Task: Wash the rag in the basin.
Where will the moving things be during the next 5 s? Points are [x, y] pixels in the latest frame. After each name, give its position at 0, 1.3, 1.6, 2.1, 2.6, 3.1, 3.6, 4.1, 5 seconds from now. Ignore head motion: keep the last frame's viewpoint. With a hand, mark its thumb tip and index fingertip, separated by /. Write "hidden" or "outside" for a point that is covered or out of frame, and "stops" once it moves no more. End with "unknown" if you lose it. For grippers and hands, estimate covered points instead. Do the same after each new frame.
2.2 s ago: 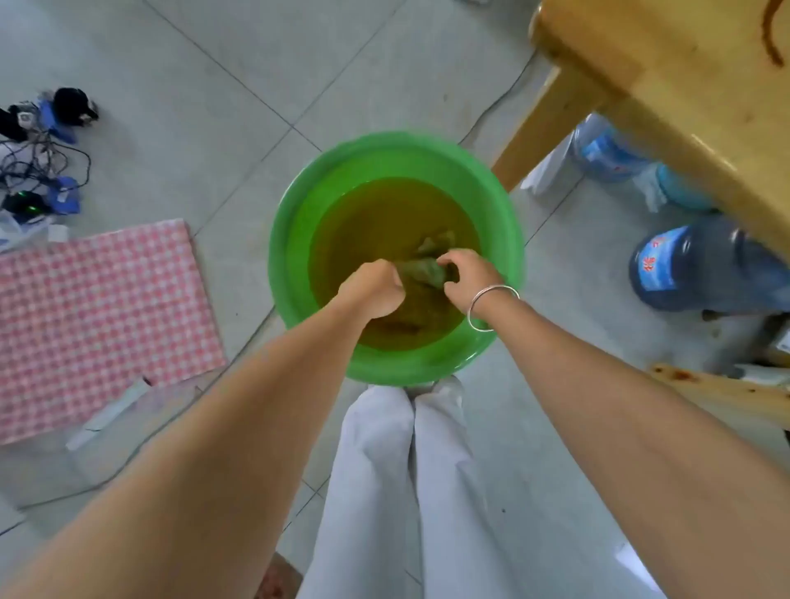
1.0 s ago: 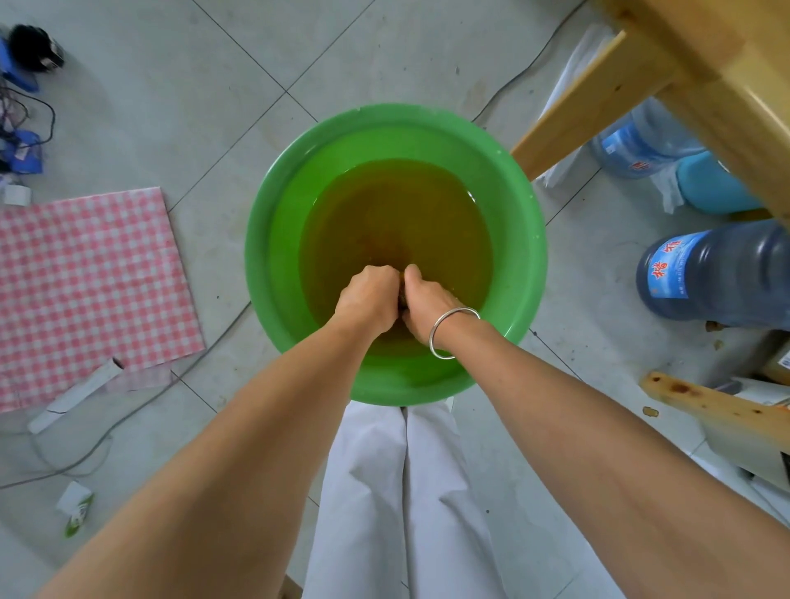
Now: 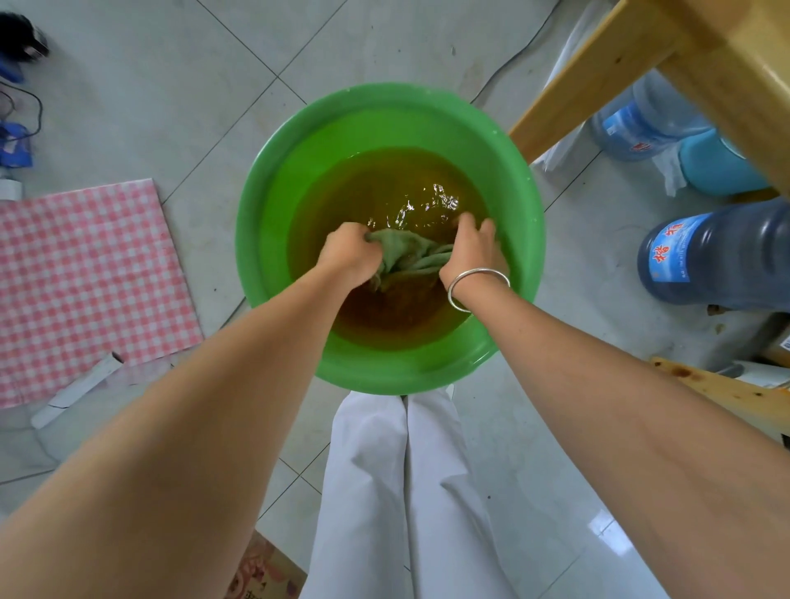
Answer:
green rag: [407, 254] [399, 269] [413, 283] [414, 282] [397, 286] [400, 275] [404, 263] [381, 307] [485, 236]
left hand: [368, 242]/[376, 250] [402, 228]/[412, 250] [417, 226]/[427, 241] [427, 222]/[440, 250] [391, 211]/[405, 246] [386, 226]/[390, 256] [368, 216]/[372, 226] [375, 235]/[379, 273] [442, 185]/[390, 146]
right hand: [453, 266]/[459, 228] [391, 249]/[400, 245] [391, 239]/[392, 262] [378, 323]/[380, 324] [386, 296]/[396, 270] [387, 299]/[385, 309] [393, 293]/[405, 274] [374, 309]/[387, 301] [506, 217]/[527, 215]

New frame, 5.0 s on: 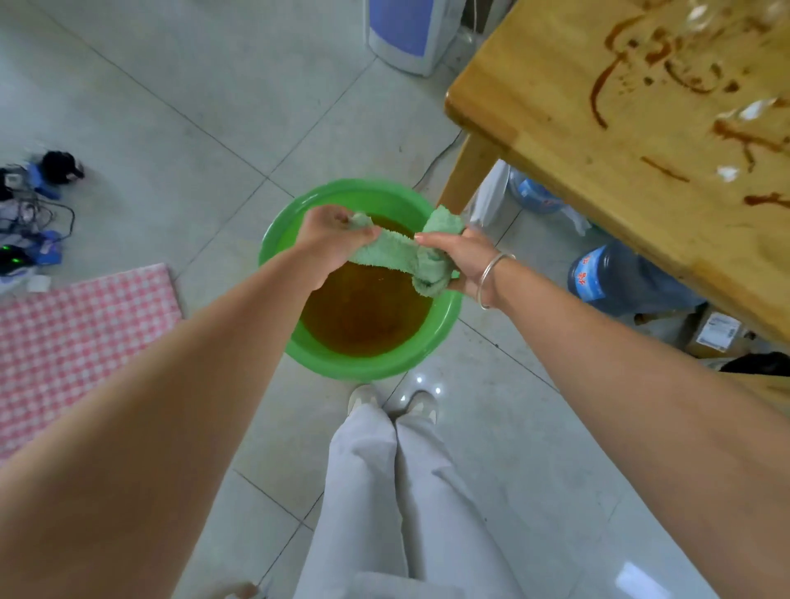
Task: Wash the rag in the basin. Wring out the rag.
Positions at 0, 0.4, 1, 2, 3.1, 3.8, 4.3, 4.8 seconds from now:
green rag: [407, 253] [565, 153] outside outside outside outside outside [758, 65]
left hand: [379, 228]/[351, 214] [532, 182]/[554, 162] outside outside outside outside outside outside/[744, 26]
right hand: [413, 240]/[426, 239] [562, 81]/[556, 90] outside outside outside outside outside outside/[766, 51]

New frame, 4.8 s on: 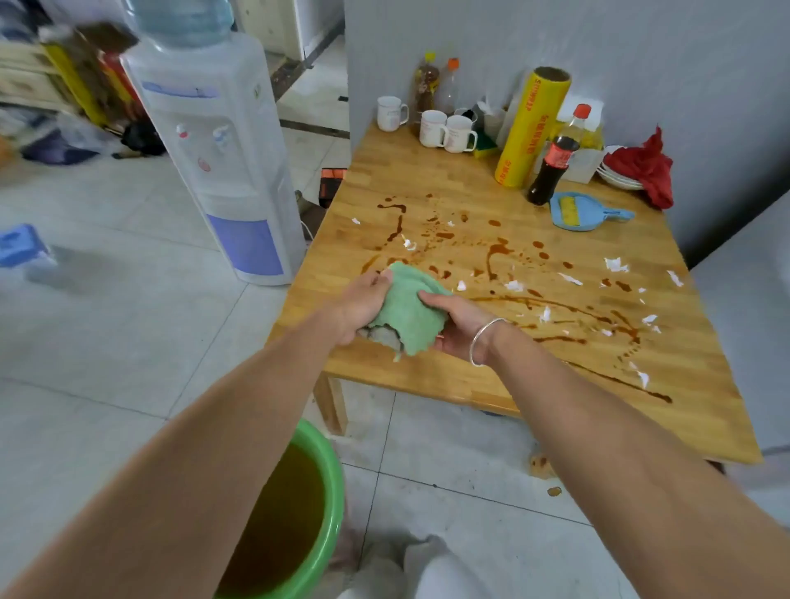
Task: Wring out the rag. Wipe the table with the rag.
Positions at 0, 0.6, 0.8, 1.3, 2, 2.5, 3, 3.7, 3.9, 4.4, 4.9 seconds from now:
green rag: [406, 309] [431, 349] [418, 336] [371, 294] [359, 288] [409, 276] [376, 271] [360, 253] [360, 240] [377, 216] [379, 218]
left hand: [393, 268]/[396, 286] [351, 339]/[354, 349] [336, 324]/[342, 339] [329, 304]/[334, 323] [329, 305]/[332, 323] [328, 283]/[335, 298] [331, 264]/[340, 274] [327, 257]/[336, 273] [327, 241]/[338, 250] [329, 233]/[340, 246] [333, 222]/[348, 234]
right hand: [414, 295]/[408, 299] [417, 356]/[423, 337] [402, 363]/[393, 340] [361, 312]/[347, 292] [349, 304]/[340, 281] [394, 282]/[396, 262] [363, 283]/[357, 263] [348, 266]/[336, 248] [346, 251]/[338, 236] [364, 222]/[363, 204] [366, 226]/[364, 207]

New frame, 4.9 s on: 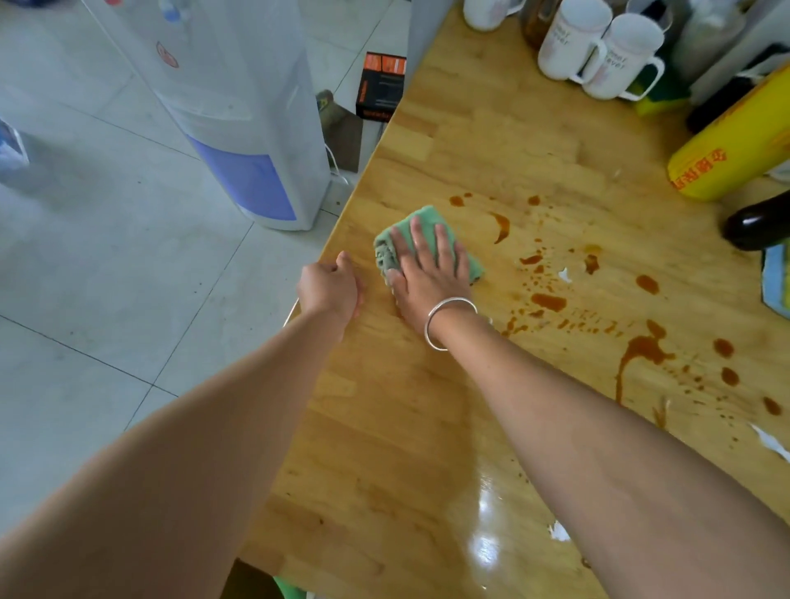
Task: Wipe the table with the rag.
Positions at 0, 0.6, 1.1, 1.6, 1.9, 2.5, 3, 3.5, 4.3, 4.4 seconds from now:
green rag: [425, 252] [524, 225] [459, 229] [460, 303] [461, 255] [619, 256] [511, 209] [609, 205] [619, 197] [648, 213]
left hand: [339, 252]/[362, 286] [377, 229]/[387, 259] [382, 223]/[389, 259] [378, 226]/[388, 266] [418, 214]/[419, 250] [467, 214]/[464, 233] [470, 209]/[465, 233] [507, 179]/[501, 207] [498, 192]/[499, 210] [498, 192]/[499, 211]
right hand: [397, 265]/[400, 223] [498, 220]/[518, 190] [429, 238]/[433, 199] [429, 320]/[437, 276] [432, 258]/[451, 217] [594, 241]/[638, 225] [486, 206]/[496, 172] [592, 194]/[607, 167] [606, 190]/[619, 162] [633, 206]/[648, 179]

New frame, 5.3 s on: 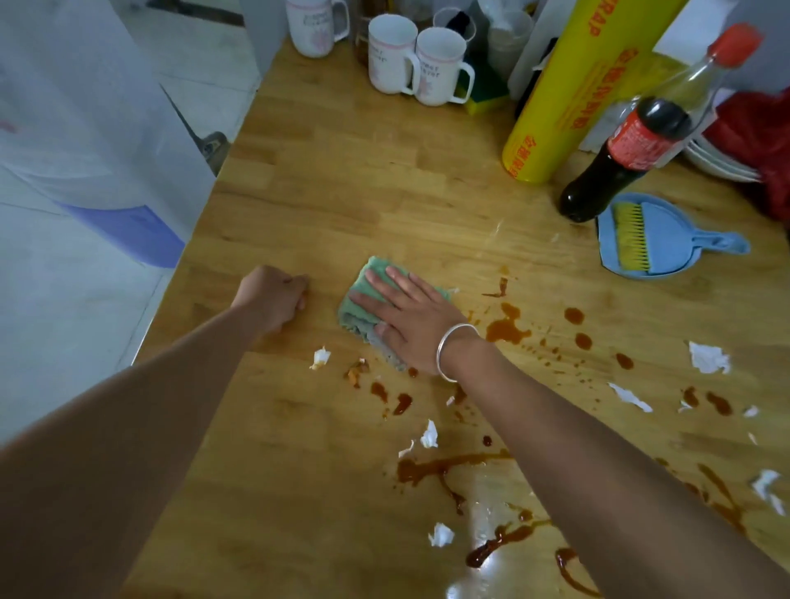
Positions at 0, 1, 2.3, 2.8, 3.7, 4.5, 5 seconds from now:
green rag: [389, 306] [357, 331] [289, 385] [383, 381] [451, 304] [467, 278] [595, 323]
left hand: [305, 277]/[302, 307] [251, 333]/[260, 367] [231, 365]/[237, 396] [233, 361]/[241, 397] [332, 325]/[339, 358] [396, 304]/[404, 326] [399, 304]/[406, 325]
right hand: [379, 319]/[354, 287] [339, 344]/[328, 303] [259, 397]/[267, 345] [362, 392]/[371, 340] [431, 308]/[438, 266] [443, 274]/[454, 237] [573, 314]/[606, 291]

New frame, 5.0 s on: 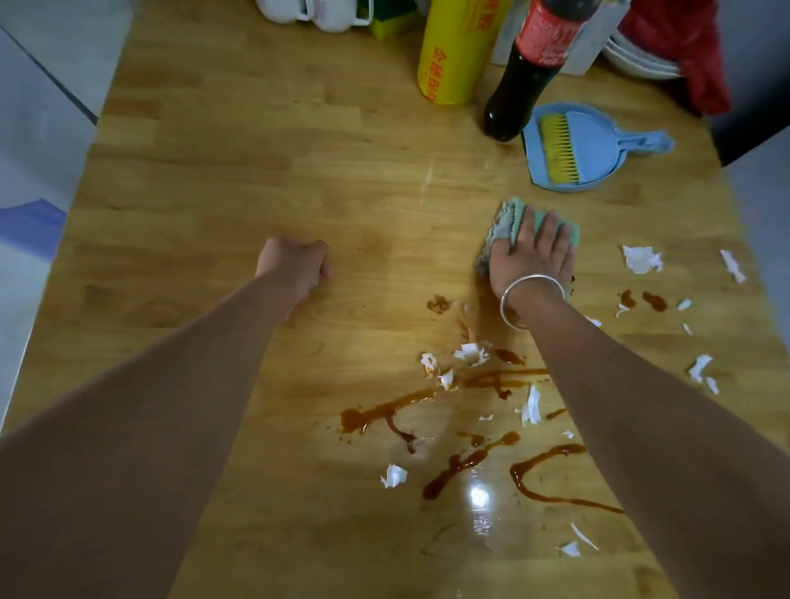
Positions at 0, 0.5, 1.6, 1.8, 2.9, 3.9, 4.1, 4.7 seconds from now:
green rag: [528, 242] [436, 227] [378, 325] [339, 352] [441, 386] [275, 531] [379, 492] [416, 486]
left hand: [320, 253]/[330, 273] [319, 254]/[328, 272] [253, 365]/[259, 406] [248, 376]/[255, 415] [235, 440]/[250, 486] [156, 508]/[171, 558] [157, 509]/[174, 558] [354, 452]/[373, 505]
right hand: [505, 236]/[535, 207] [406, 224]/[422, 184] [352, 334]/[350, 283] [304, 366]/[307, 310] [412, 404]/[409, 349] [242, 596]/[228, 523] [351, 529]/[347, 460] [372, 520]/[372, 455]

